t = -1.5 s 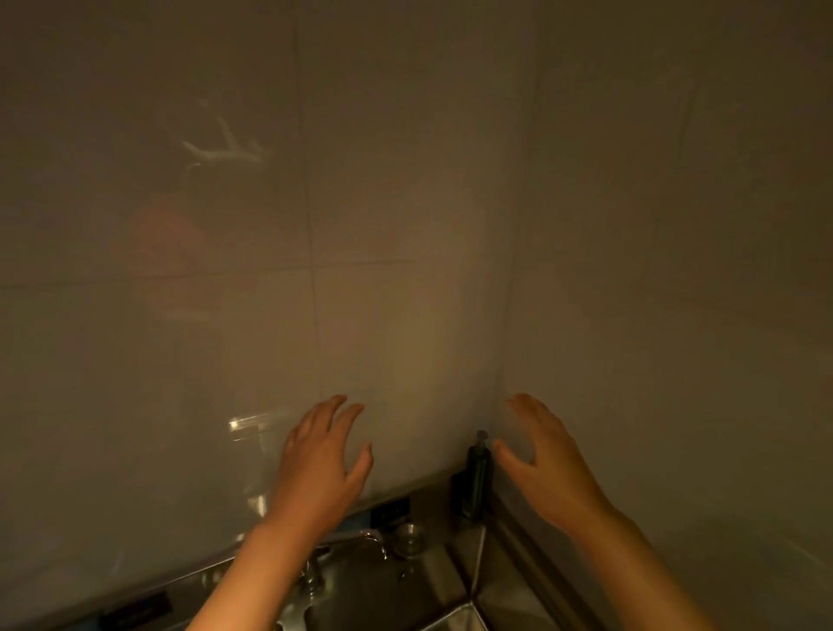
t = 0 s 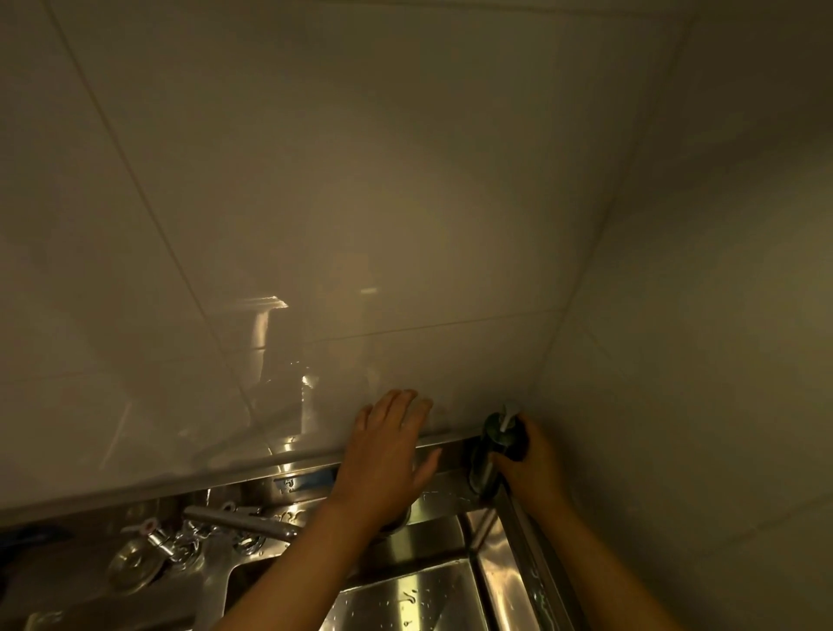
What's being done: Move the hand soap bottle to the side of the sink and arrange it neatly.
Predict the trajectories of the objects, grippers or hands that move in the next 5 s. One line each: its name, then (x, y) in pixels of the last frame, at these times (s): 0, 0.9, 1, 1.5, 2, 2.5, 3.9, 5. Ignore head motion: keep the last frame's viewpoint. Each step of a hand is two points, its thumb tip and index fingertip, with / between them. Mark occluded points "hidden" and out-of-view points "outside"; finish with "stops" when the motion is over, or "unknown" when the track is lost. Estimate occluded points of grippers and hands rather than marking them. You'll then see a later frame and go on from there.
dark green pump soap bottle: (496, 455) (436, 458) (402, 479) outside hidden hidden hidden hidden
left hand: (438, 446)/(429, 397) (413, 529)/(391, 433) (390, 556)/(367, 458) outside unknown
right hand: (492, 457)/(503, 419) (423, 467)/(452, 390) (382, 500)/(412, 408) outside unknown

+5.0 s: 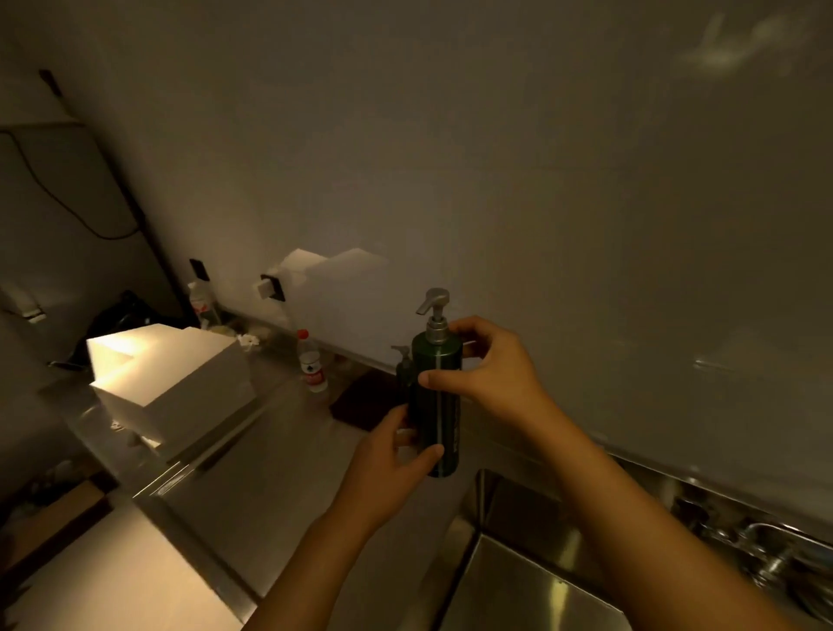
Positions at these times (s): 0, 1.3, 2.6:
dark green pump soap bottle: (437, 393) (390, 384) (413, 389)
left hand: (443, 440)/(427, 396) (391, 432)/(389, 389) (377, 404)/(385, 381)
right hand: (423, 377)/(442, 333) (367, 369)/(402, 334) (407, 387)/(430, 369)

